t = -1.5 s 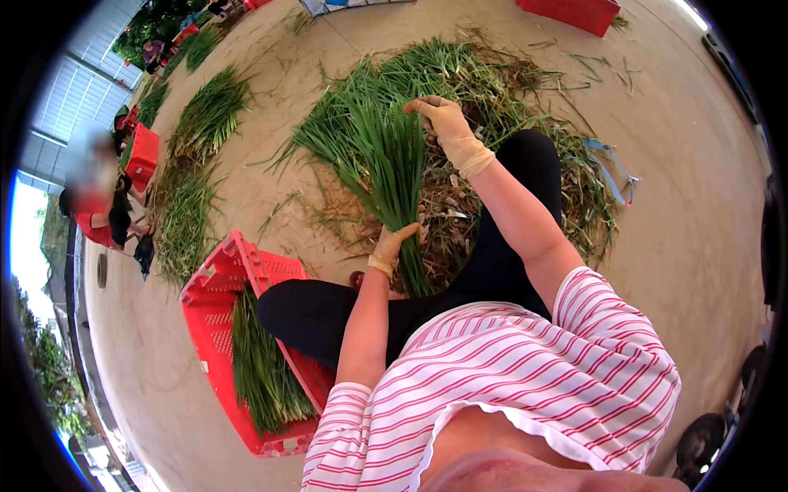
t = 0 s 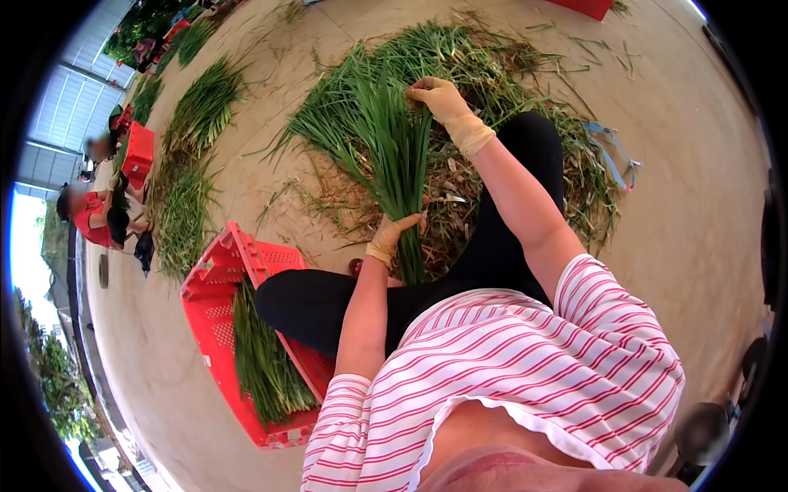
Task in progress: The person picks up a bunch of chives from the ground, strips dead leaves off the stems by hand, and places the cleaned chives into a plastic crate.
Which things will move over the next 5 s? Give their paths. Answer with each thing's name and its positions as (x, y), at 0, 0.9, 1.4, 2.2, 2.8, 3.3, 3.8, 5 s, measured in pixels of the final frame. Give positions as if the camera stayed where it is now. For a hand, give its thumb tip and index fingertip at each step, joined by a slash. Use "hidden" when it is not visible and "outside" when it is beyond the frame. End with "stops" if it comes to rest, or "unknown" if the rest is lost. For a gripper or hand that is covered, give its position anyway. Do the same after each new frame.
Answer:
right hand: (406, 90)/(405, 93) (412, 76)/(405, 81) (367, 153)/(355, 143) (371, 169)/(360, 156) (383, 143)/(375, 128) (388, 104)/(388, 115) (394, 91)/(406, 81) (408, 90)/(407, 93)

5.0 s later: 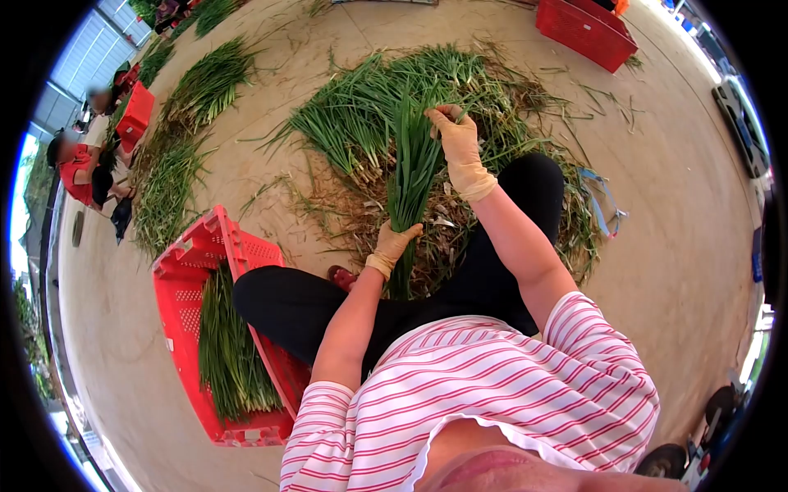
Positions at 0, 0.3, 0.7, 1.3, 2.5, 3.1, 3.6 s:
bunch of green chives: (410, 192) (410, 193) (422, 195) (439, 205) (165, 367) (221, 339) (230, 335)
left hand: (420, 224)/(418, 222) (419, 224)/(417, 221) (427, 233)/(424, 224) (436, 241)/(431, 227) (148, 364)/(153, 362) (214, 305)/(213, 316) (246, 325)/(228, 327)
right hand: (433, 110)/(431, 112) (439, 103)/(433, 105) (467, 79)/(460, 81) (427, 133)/(426, 123) (465, 117)/(455, 115) (419, 169)/(417, 166) (400, 200)/(401, 195)

